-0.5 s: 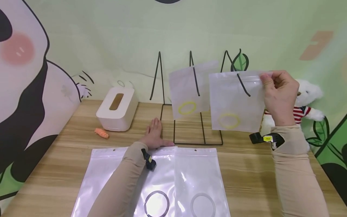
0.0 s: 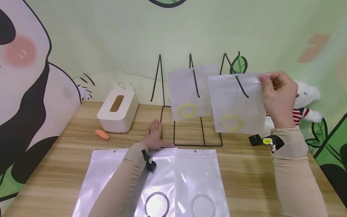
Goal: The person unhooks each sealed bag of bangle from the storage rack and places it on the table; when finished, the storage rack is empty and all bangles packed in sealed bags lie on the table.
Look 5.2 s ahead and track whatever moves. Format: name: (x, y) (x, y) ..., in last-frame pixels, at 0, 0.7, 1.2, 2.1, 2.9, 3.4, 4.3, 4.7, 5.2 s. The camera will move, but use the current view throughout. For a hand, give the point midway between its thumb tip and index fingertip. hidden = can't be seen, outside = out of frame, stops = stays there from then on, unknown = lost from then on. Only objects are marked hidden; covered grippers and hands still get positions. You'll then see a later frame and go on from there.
sealed bag with yellow bangle: (238, 104) (238, 105) (238, 110) (244, 122) (242, 143) (246, 164) (246, 184) (247, 187) (240, 185)
right hand: (252, 79) (254, 81) (256, 85) (263, 93) (265, 114) (253, 125) (250, 145) (249, 146) (246, 131)

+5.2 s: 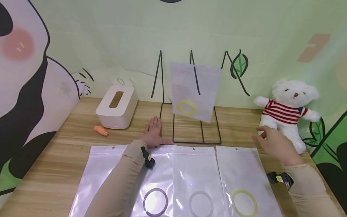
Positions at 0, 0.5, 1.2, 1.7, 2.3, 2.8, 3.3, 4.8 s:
sealed bag with yellow bangle: (195, 92) (195, 92) (195, 92) (195, 92) (195, 92) (195, 93) (196, 94) (200, 109)
right hand: (245, 129) (227, 102) (214, 86) (211, 84) (209, 82) (207, 82) (208, 81) (214, 93)

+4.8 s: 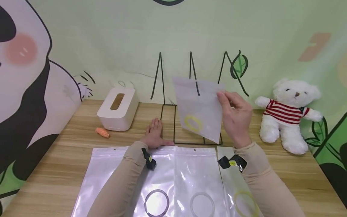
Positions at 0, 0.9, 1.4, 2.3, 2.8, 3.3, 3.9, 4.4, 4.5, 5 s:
sealed bag with yellow bangle: (200, 110) (202, 115) (203, 115) (204, 117) (204, 118) (204, 119) (205, 119) (206, 120) (206, 120) (214, 120)
right hand: (213, 94) (217, 98) (218, 98) (219, 100) (220, 101) (220, 100) (221, 102) (223, 102) (224, 102) (233, 102)

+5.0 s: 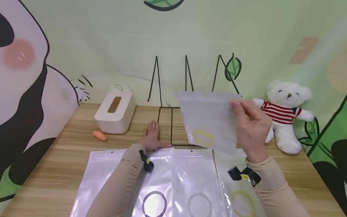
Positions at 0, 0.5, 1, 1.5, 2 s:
sealed bag with yellow bangle: (209, 121) (244, 127) (293, 150) (299, 170) (294, 185)
right hand: (227, 103) (263, 106) (313, 121) (306, 133) (296, 146)

